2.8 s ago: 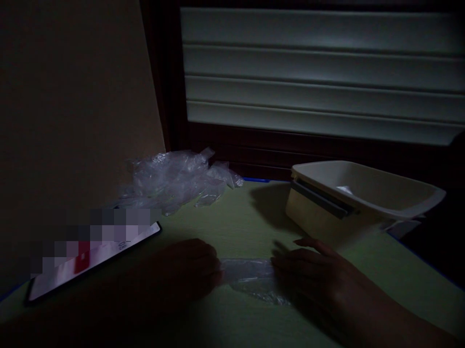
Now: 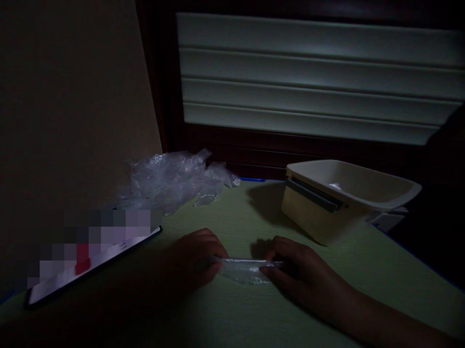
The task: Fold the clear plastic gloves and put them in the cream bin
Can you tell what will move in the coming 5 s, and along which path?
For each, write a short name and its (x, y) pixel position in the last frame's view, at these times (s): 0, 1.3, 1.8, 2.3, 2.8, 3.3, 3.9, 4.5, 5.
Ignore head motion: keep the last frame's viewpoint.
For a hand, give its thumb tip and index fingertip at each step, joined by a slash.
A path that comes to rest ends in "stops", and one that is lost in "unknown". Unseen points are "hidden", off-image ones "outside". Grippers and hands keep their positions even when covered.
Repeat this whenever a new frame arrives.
clear plastic glove: (246, 269) (248, 264) (280, 263) (244, 265) (252, 264) (236, 250) (241, 264) (238, 254) (239, 251)
right hand: (269, 266)/(266, 272) (306, 279)/(284, 277) (226, 346)/(224, 265) (260, 334)/(252, 268) (296, 293)/(280, 259) (257, 270)/(244, 269) (261, 285)/(247, 282) (257, 276)/(246, 282) (247, 271)/(247, 278)

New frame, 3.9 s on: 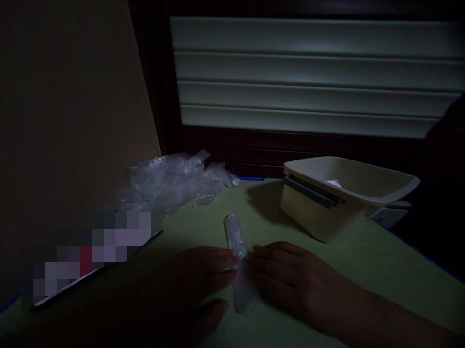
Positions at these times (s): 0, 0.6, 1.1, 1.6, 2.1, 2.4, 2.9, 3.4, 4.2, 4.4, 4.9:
clear plastic glove: (240, 263) (237, 253) (238, 250) (238, 262) (236, 264) (235, 259) (232, 263) (232, 263) (231, 260) (233, 257) (238, 260)
left hand: (213, 301)/(240, 280) (230, 276)/(237, 277) (232, 269)/(227, 284) (232, 269)/(222, 288) (225, 274)/(220, 284) (222, 278)/(232, 278) (230, 295)/(229, 287) (222, 292)/(232, 286) (224, 297)/(234, 290) (227, 289)/(239, 284) (227, 277)/(233, 277)
right hand: (260, 283)/(246, 280) (256, 275)/(245, 281) (247, 270)/(246, 277) (245, 272)/(245, 262) (242, 277)/(239, 279) (240, 284)/(236, 291) (250, 291)/(225, 288) (252, 300)/(228, 290) (247, 295)/(229, 301) (251, 281)/(237, 289) (243, 280)/(237, 287)

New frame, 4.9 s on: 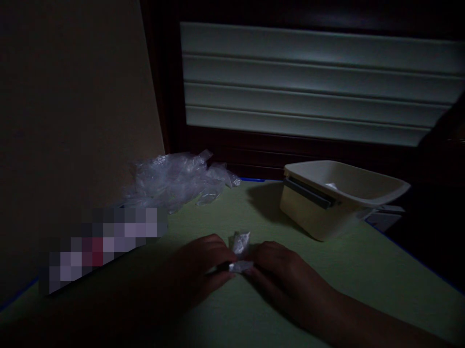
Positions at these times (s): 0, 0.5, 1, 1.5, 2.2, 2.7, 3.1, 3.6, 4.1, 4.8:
clear plastic glove: (240, 254) (243, 265) (234, 273) (235, 267) (240, 269) (240, 264) (239, 264) (241, 246) (238, 255) (261, 237)
left hand: (230, 269)/(236, 270) (229, 269)/(233, 268) (227, 261)/(237, 249) (231, 270)/(224, 267) (240, 285)/(232, 262) (235, 271)/(232, 258) (231, 269)/(231, 262) (239, 271)/(239, 251) (232, 264)/(229, 272) (222, 259)/(234, 255)
right hand: (245, 271)/(239, 278) (246, 267)/(245, 282) (245, 271)/(240, 273) (245, 277)/(244, 267) (242, 268)/(248, 271) (241, 266)/(252, 268) (239, 268)/(243, 259) (244, 254)/(253, 261) (241, 261)/(243, 252) (270, 232)/(269, 239)

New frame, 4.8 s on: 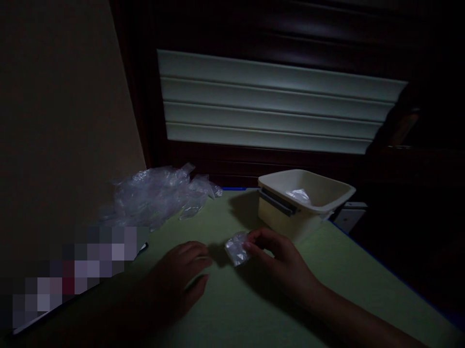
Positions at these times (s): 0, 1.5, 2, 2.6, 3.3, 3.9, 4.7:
clear plastic glove: (237, 248) (307, 200) hidden hidden hidden hidden hidden
clear plastic glove: hidden hidden hidden hidden (200, 188) (194, 192) (224, 256)
left hand: (203, 274)/(215, 268) (197, 276)/(215, 266) (198, 277)/(216, 266) (202, 278)/(214, 272) (205, 281)/(215, 272) (202, 267)/(210, 265) (205, 258)/(209, 254)
right hand: (244, 243)/(244, 250) (309, 170)/(308, 165) unknown

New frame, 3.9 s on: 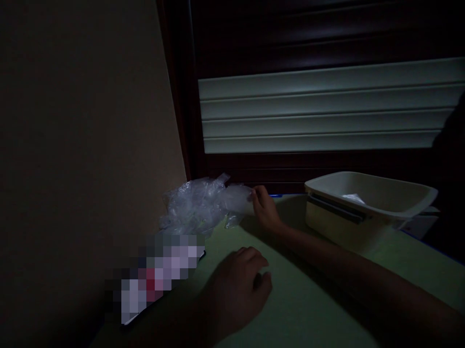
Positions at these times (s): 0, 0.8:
clear plastic glove: (237, 199) (289, 265)
left hand: (264, 275)/(271, 273) (268, 266)/(270, 261)
right hand: (250, 192)/(248, 194) (298, 238)/(298, 252)

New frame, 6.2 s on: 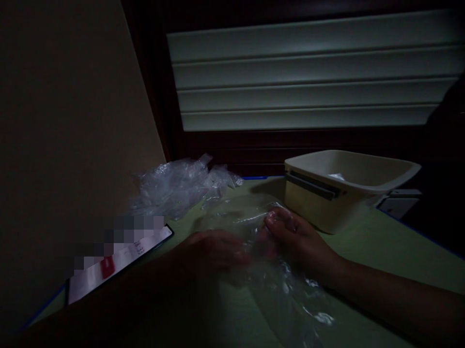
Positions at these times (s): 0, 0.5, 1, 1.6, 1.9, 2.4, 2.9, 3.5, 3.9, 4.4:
clear plastic glove: (263, 263) (261, 266) (260, 268) (268, 273) (264, 271) (262, 273) (255, 271) (250, 261) stops
right hand: (264, 220)/(268, 227) (259, 219)/(261, 218) (265, 217)/(280, 245) (263, 230)/(278, 242) (285, 217)/(282, 205) (257, 267)/(248, 232) (261, 268)/(254, 227) (263, 254)/(261, 221) (264, 241)/(265, 212) (268, 259)/(260, 219)

